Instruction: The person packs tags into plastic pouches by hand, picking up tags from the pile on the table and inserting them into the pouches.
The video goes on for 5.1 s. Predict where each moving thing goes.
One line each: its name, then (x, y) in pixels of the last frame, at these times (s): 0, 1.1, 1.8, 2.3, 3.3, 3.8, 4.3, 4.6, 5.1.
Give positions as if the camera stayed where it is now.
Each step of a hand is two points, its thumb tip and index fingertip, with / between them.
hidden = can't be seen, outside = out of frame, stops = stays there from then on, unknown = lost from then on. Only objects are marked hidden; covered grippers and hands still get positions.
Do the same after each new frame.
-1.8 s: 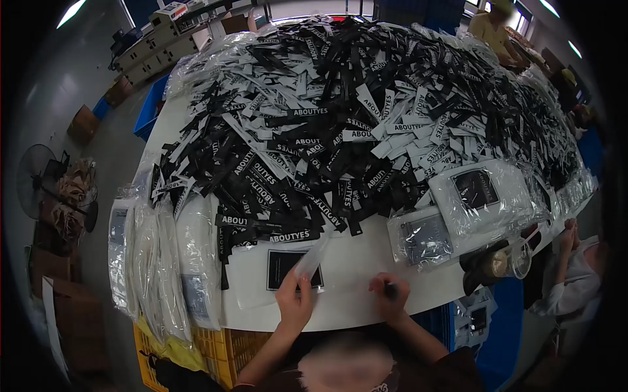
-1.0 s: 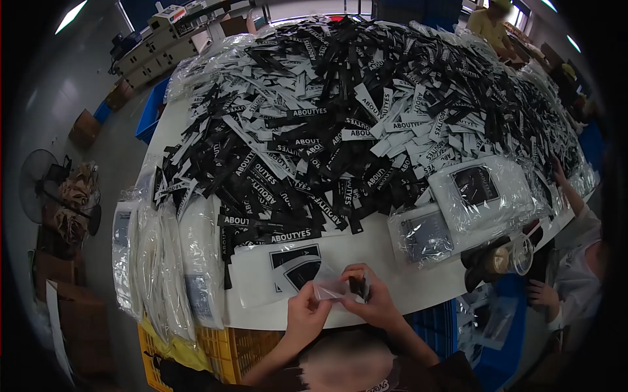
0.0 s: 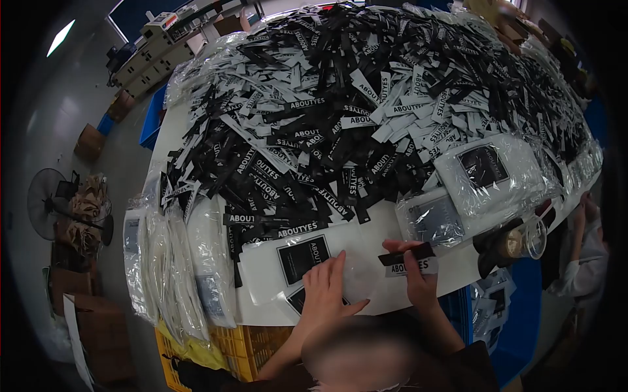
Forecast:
frosted plastic pouch with black label: (332, 287) (332, 309) (339, 305) (352, 294) (509, 309) hidden hidden hidden hidden
black and white ABOUTYES tags: (408, 261) (351, 298) (345, 310) (359, 304) hidden hidden hidden hidden hidden
black and white ABOUTYES tags: hidden hidden hidden hidden hidden hidden (334, 150) (376, 144) (414, 294)
left hand: (364, 300)/(343, 254) (336, 290)/(336, 285) (338, 294)/(336, 293) (350, 294)/(353, 285) (351, 277)/(342, 254) (350, 278)/(344, 255) (349, 279)/(343, 256) (348, 278)/(343, 256) (317, 284)/(317, 266)
right hand: (405, 254)/(398, 250) (369, 283)/(361, 291) (354, 307)/(349, 302) (360, 298)/(359, 296) (348, 232)/(342, 212) (274, 168)/(291, 160) (332, 166)/(348, 161) (367, 162)/(372, 164) (398, 282)/(393, 285)

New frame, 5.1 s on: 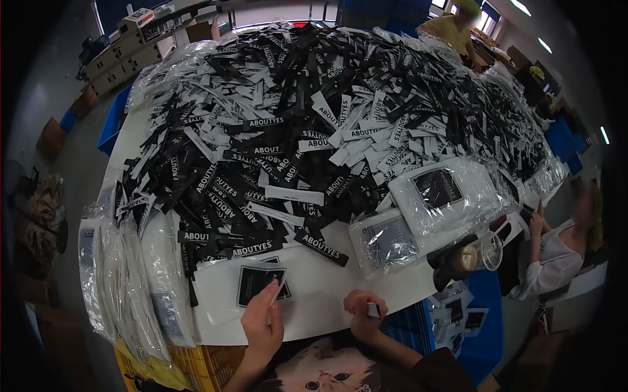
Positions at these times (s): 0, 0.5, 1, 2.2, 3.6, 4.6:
frosted plastic pouch with black label: (265, 285) (285, 294) (268, 308) (297, 314) (318, 319) hidden
black and white ABOUTYES tags: (373, 310) (334, 298) (301, 319) (340, 300) (323, 320) hidden
left hand: (275, 303)/(274, 286) (313, 330)/(307, 302) (301, 318)/(298, 309) (313, 315)/(290, 282) (314, 318)/(316, 311) (286, 294)/(288, 279)
right hand: (356, 299)/(351, 302) (316, 301)/(323, 303) (307, 319)/(294, 295) (328, 298)/(315, 293) (330, 313)/(329, 310) (292, 239)/(293, 224)

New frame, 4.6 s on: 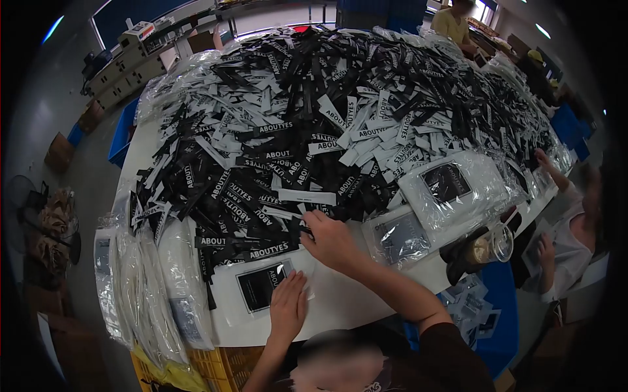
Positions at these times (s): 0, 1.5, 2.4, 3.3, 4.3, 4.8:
frosted plastic pouch with black label: (271, 283) (292, 296) (311, 311) (323, 323) (328, 320) (351, 312)
black and white ABOUTYES tags: (297, 220) (326, 316) (367, 302) (349, 300) (330, 315) (352, 304)
left hand: (302, 293)/(304, 278) (314, 319)/(309, 303) (350, 338)/(331, 300) (317, 306)/(304, 284) (323, 306)/(324, 300) (329, 296)/(331, 306)
right hand: (307, 240)/(307, 225) (321, 322)/(319, 310) (336, 313)/(332, 298) (345, 293)/(332, 283) (332, 309)/(327, 307) (360, 292)/(353, 287)

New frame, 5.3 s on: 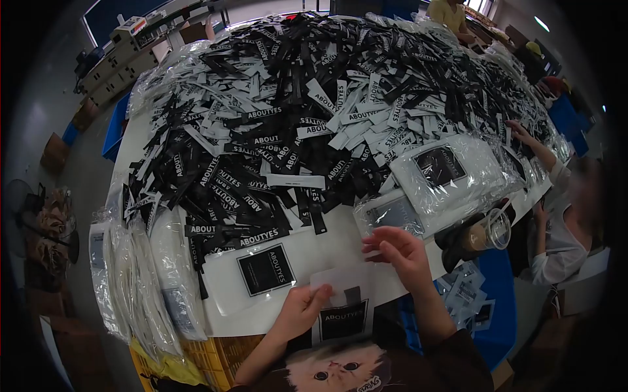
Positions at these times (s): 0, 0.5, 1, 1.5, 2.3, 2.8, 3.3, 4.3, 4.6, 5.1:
frosted plastic pouch with black label: (341, 307) (449, 293) hidden hidden hidden hidden hidden hidden hidden hidden
frosted plastic pouch with black label: (270, 269) (270, 269) (270, 269) (270, 269) (270, 269) (288, 281) (285, 278) (309, 294) (319, 295) (308, 305)
black and white ABOUTYES tags: (295, 181) (295, 181) (293, 186) (338, 247) (373, 271) (349, 272) (329, 281) (368, 264) (362, 269) (325, 298)
left hand: (328, 288)/(333, 293) (322, 284)/(316, 268) (317, 279)/(309, 259) (333, 296)/(304, 268) (317, 280)/(308, 261) (308, 302)/(310, 280) (299, 297)/(298, 289) (331, 305)/(309, 263) (345, 309)/(319, 265) (300, 292)/(300, 292)
right hand: (388, 237)/(380, 228) (447, 296)/(441, 280) (323, 188)/(311, 177) (346, 246)/(358, 244) (354, 267)/(354, 271) (331, 274)/(330, 281) (313, 300)/(308, 278) (366, 263)/(359, 255) (361, 261)/(346, 260) (344, 282)/(340, 276)

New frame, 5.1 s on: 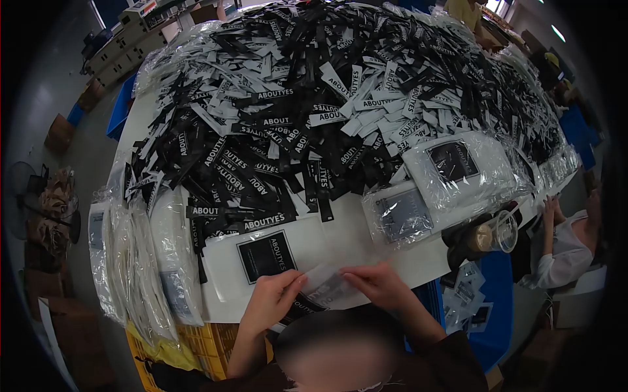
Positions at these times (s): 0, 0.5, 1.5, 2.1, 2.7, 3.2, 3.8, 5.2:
frosted plastic pouch with black label: (271, 257) (271, 257) (271, 257) (271, 257) (276, 244) (301, 274) (274, 284) (312, 285)
black and white ABOUTYES tags: (329, 289) (315, 295) hidden hidden hidden hidden hidden hidden
black and white ABOUTYES tags: hidden hidden hidden (281, 190) (373, 267) (350, 263) (309, 300) (355, 271)
left hand: (303, 282)/(302, 282) (309, 291)/(306, 286) (306, 274)/(301, 259) (310, 271)/(301, 253) (272, 267)/(273, 255) (326, 299)/(328, 275) (307, 295)/(305, 285) (339, 296)/(314, 251)
right hand: (350, 274)/(345, 267) (338, 281)/(330, 282) (431, 300)/(426, 284) (291, 202)/(280, 195) (355, 254)/(362, 251) (339, 266)/(341, 271) (322, 296)/(305, 270) (340, 269)/(328, 258)

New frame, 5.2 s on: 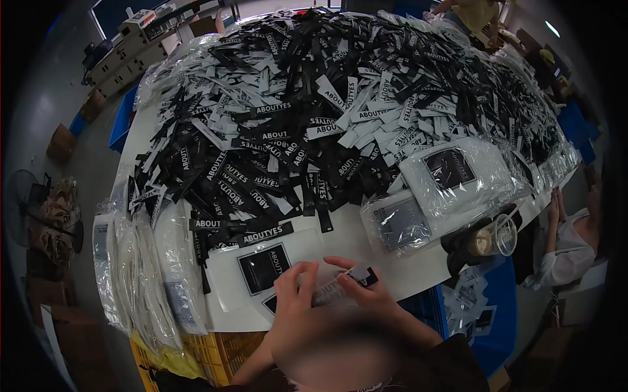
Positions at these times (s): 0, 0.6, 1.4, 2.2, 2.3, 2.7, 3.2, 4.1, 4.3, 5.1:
frosted plastic pouch with black label: (312, 294) (323, 299) (335, 293) hidden hidden hidden hidden hidden hidden hidden
frosted plastic pouch with black label: (269, 268) (269, 268) (269, 268) (269, 268) (269, 268) (269, 268) (279, 256) (280, 286) (275, 291) (321, 287)
black and white ABOUTYES tags: hidden hidden (321, 204) (316, 202) (313, 201) (281, 202) (369, 255) (334, 292) (312, 308) (376, 269)
left hand: (339, 305)/(313, 261) (318, 309)/(315, 306) (326, 299)/(324, 296) (315, 282)/(304, 261) (314, 282)/(304, 261) (315, 281)/(304, 261) (281, 275)/(281, 263) (307, 304)/(306, 293) (318, 304)/(311, 295) (340, 304)/(313, 260)
right hand: (339, 279)/(328, 268) (336, 311)/(336, 312) (343, 294)/(342, 292) (327, 199)/(312, 189) (323, 200)/(309, 192) (294, 207)/(286, 203) (371, 235)/(378, 234) (315, 313)/(313, 301) (319, 309)/(304, 279) (371, 266)/(367, 253)

